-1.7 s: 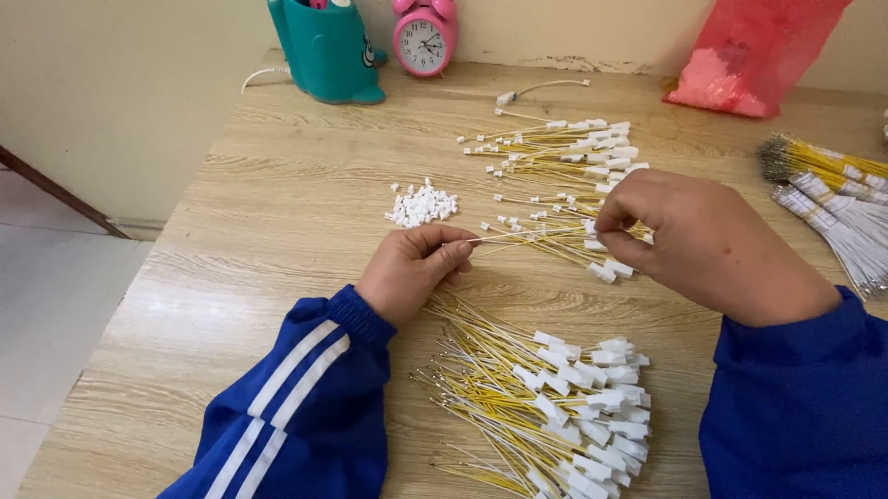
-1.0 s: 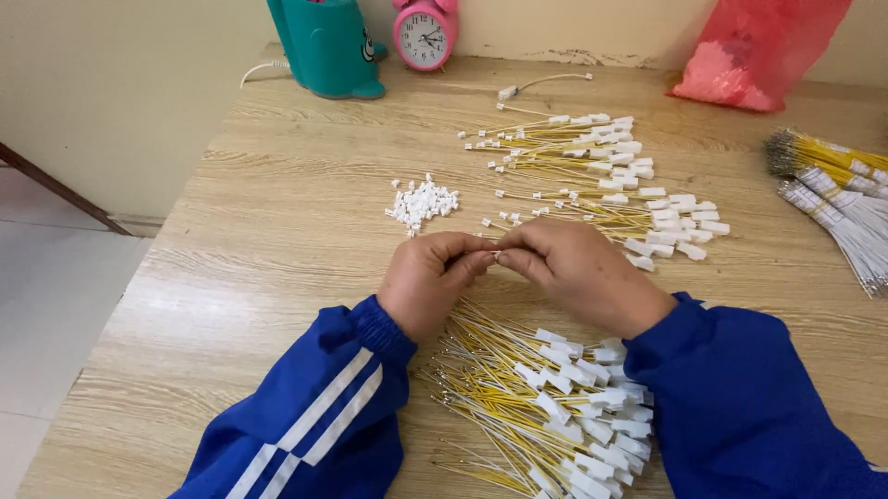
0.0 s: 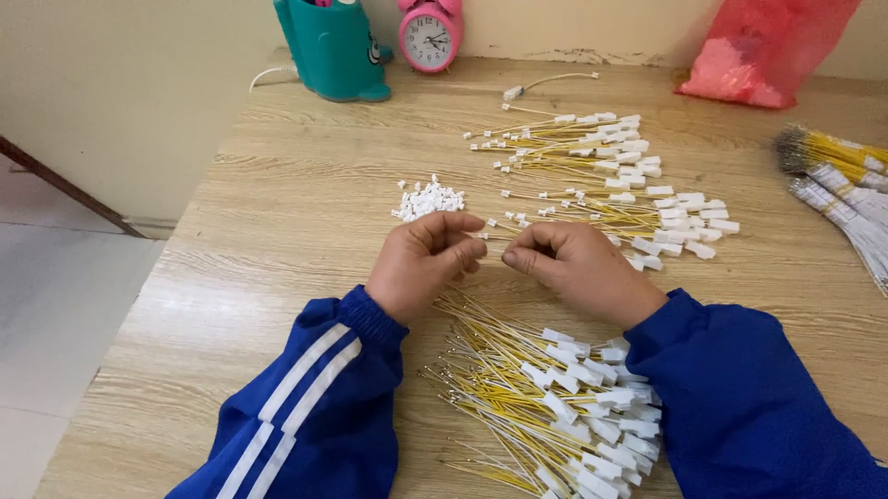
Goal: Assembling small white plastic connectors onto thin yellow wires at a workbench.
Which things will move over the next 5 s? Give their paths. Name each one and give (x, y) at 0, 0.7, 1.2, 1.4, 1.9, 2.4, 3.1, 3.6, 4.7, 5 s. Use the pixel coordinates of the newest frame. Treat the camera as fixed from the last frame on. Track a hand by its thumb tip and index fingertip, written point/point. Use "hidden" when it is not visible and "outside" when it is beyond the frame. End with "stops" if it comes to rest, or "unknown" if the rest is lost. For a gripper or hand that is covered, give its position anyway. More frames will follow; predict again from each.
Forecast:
yellow and white wire pair with plug: (505, 243) (543, 222) (509, 244) (505, 246) (507, 248) (509, 245) (508, 245) (507, 247) (499, 247) (509, 241)
left hand: (486, 249)/(481, 227) (420, 237)/(415, 221) (468, 237)/(476, 219) (480, 241)/(491, 226) (475, 227)/(483, 225) (469, 227)/(471, 220) (472, 228)/(474, 224) (476, 232)/(475, 229) (468, 232)/(464, 221) (476, 237)/(471, 224)
right hand: (510, 253)/(509, 263) (550, 225)/(550, 221) (521, 253)/(519, 252) (516, 253)/(508, 249) (517, 255)/(516, 252) (517, 248)/(521, 245) (520, 244)/(520, 246) (518, 246)/(516, 256) (495, 313)/(507, 308) (513, 248)/(522, 265)

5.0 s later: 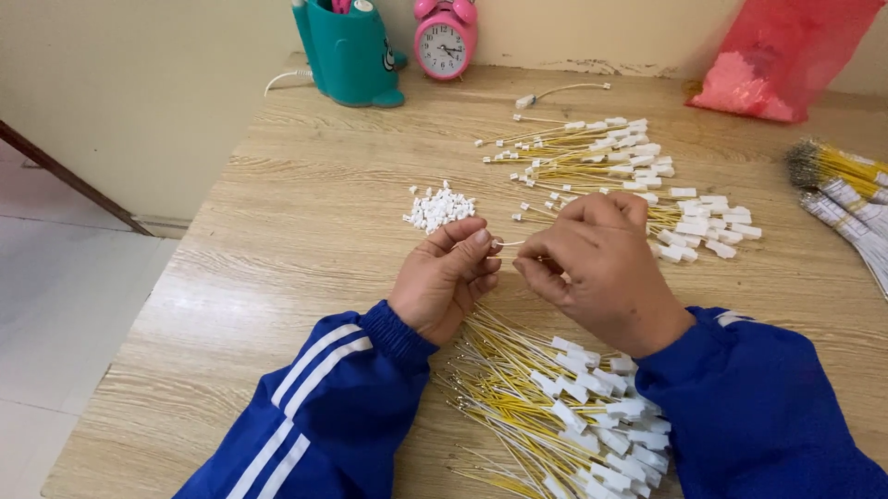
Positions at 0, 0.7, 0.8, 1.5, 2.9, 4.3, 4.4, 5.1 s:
yellow and white wire pair with plug: (518, 244) (520, 246) (520, 246) (520, 245) (551, 223) hidden hidden hidden
small white connector: (494, 243) (495, 245) (495, 244) (497, 245) (528, 223) hidden hidden hidden
pile of yellow and white wires with bare tips: (558, 406) (558, 406) (558, 406) (558, 406) (558, 406) (544, 361) (538, 355) (547, 355)
left hand: (484, 239)/(479, 227) (486, 240)/(481, 228) (485, 240)/(480, 228) (486, 240)/(480, 229) (474, 226)/(469, 214) (611, 473)/(635, 371) (612, 463)/(633, 359) (495, 238)/(498, 226)
right hand: (522, 250)/(531, 267) (533, 242)/(540, 261) (534, 242)/(540, 262) (528, 248)/(536, 260) (556, 230)/(562, 222) (576, 220)/(569, 216) (578, 214)/(570, 215) (543, 268)/(541, 265)

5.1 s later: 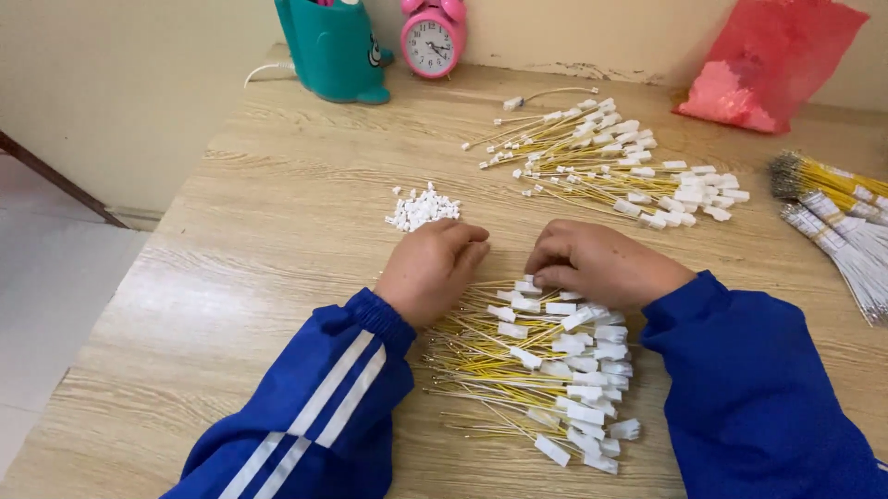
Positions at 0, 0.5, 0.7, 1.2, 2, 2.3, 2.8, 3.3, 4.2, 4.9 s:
yellow and white wire pair with plug: hidden (503, 285) (511, 279) (527, 252) (535, 226) (529, 223) (520, 222) (512, 275) (500, 256) (502, 252)
left hand: (484, 248)/(487, 236) (491, 289)/(491, 281) (490, 292)/(489, 284) (484, 287)/(478, 276) (458, 241)/(460, 237) (450, 230)/(455, 245) (441, 220)/(449, 228) (485, 248)/(481, 254) (489, 265)/(486, 256) (418, 239)/(420, 232)
right hand: (531, 281)/(530, 277) (543, 291)/(534, 274) (560, 280)/(554, 267) (611, 246)/(605, 234) (620, 230)/(617, 214) (599, 226)/(595, 212) (590, 235)/(567, 214) (535, 250)/(521, 230) (508, 250)/(507, 251) (515, 263)/(513, 261)

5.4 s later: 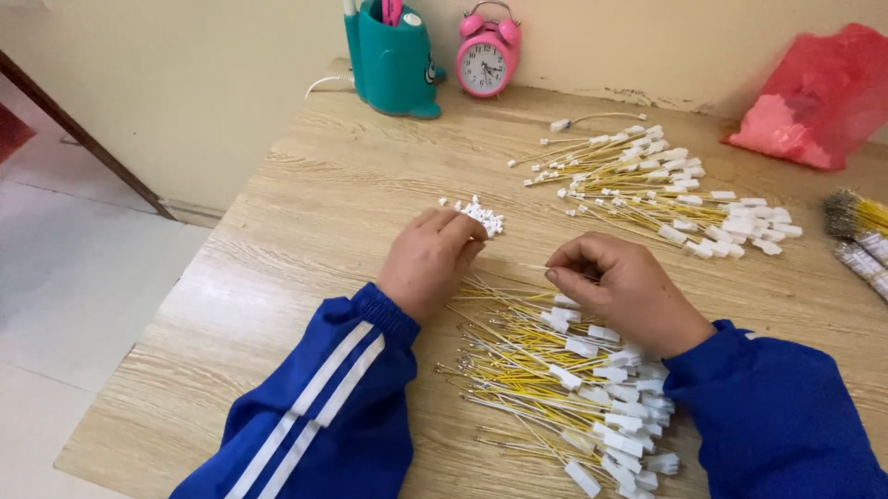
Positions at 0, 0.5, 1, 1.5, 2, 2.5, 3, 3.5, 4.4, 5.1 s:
yellow and white wire pair with plug: (541, 268) (560, 264) (566, 267) (566, 269) (563, 272) (569, 270) (570, 265) (559, 265) stops
left hand: (482, 241)/(481, 237) (521, 271)/(520, 254) (518, 270)/(523, 252) (519, 272)/(522, 254) (518, 273)/(520, 259) (518, 269)/(520, 257) (506, 260)/(510, 246) (514, 269)/(518, 259) stops
right hand: (555, 278)/(552, 274) (568, 268)/(567, 266) (566, 267)/(564, 267) (565, 268)/(564, 271) (562, 270)/(559, 273) (557, 270)/(549, 270) (556, 325)/(545, 316) (556, 272)/(558, 276) (563, 271)/(563, 280) (554, 267)/(560, 278)

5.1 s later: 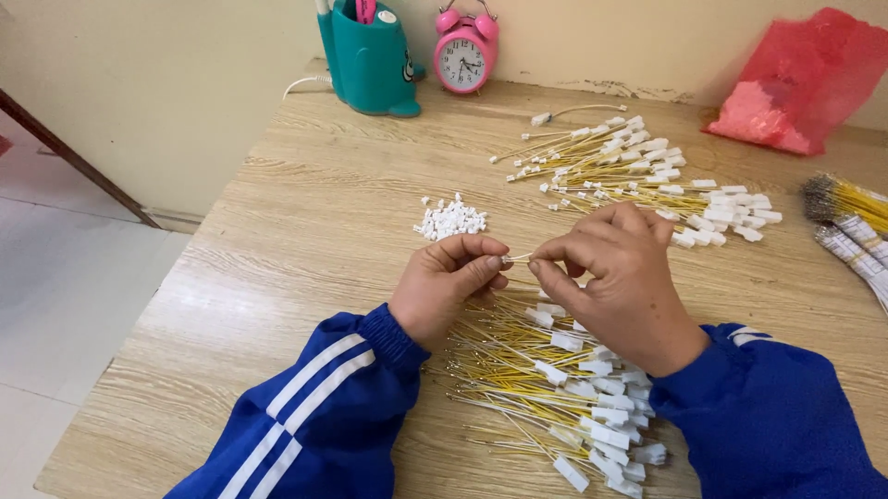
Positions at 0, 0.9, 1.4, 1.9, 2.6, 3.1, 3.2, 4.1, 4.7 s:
yellow and white wire pair with plug: (526, 256) (556, 229) (593, 237) (593, 237) (593, 237) (593, 237) (593, 237) hidden hidden
small white connector: (504, 259) (527, 232) (548, 220) (548, 220) (548, 220) (548, 220) (548, 220) hidden hidden
yellow and white wire pair with plug: hidden (527, 283) (527, 283) (535, 264) (552, 215) (547, 226) (546, 231) (514, 259) (540, 239)
left hand: (498, 261)/(501, 253) (486, 251)/(489, 232) (479, 269)/(490, 257) (476, 253)/(489, 236) (467, 232)/(475, 207) (466, 233)/(472, 218) (467, 231)/(473, 222) (500, 252)/(501, 247) (403, 222)/(405, 209)
right hand: (533, 260)/(539, 271) (562, 237)/(549, 232) (577, 272)/(578, 262) (590, 263)/(593, 256) (645, 214)/(625, 222) (634, 220)/(620, 237) (633, 224)/(613, 233) (526, 253)/(519, 246) (546, 234)/(545, 244)

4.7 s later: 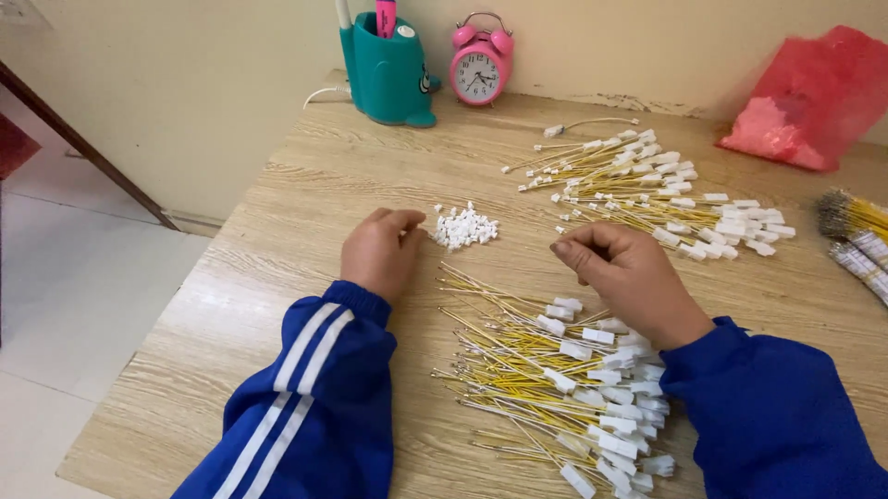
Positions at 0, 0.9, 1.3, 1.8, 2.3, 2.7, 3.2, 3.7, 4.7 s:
yellow and white wire pair with plug: (552, 248) (544, 256) (541, 259) (540, 265) (540, 268) (540, 266) (540, 269) (539, 270) (538, 276)
left hand: (416, 229)/(419, 216) (453, 248)/(453, 242) (510, 259)/(509, 252) (508, 267)/(505, 252) (510, 270)/(507, 254) (510, 270)/(505, 254) (509, 270)/(505, 254) (508, 270)/(506, 254) (517, 279)/(511, 258)
right hand: (559, 244)/(557, 253) (555, 253)/(551, 255) (553, 266)/(548, 261) (552, 266)/(551, 265) (549, 268)/(548, 269) (552, 266)/(550, 264) (551, 270)/(550, 269) (552, 268)/(548, 270) (548, 273)/(544, 276)

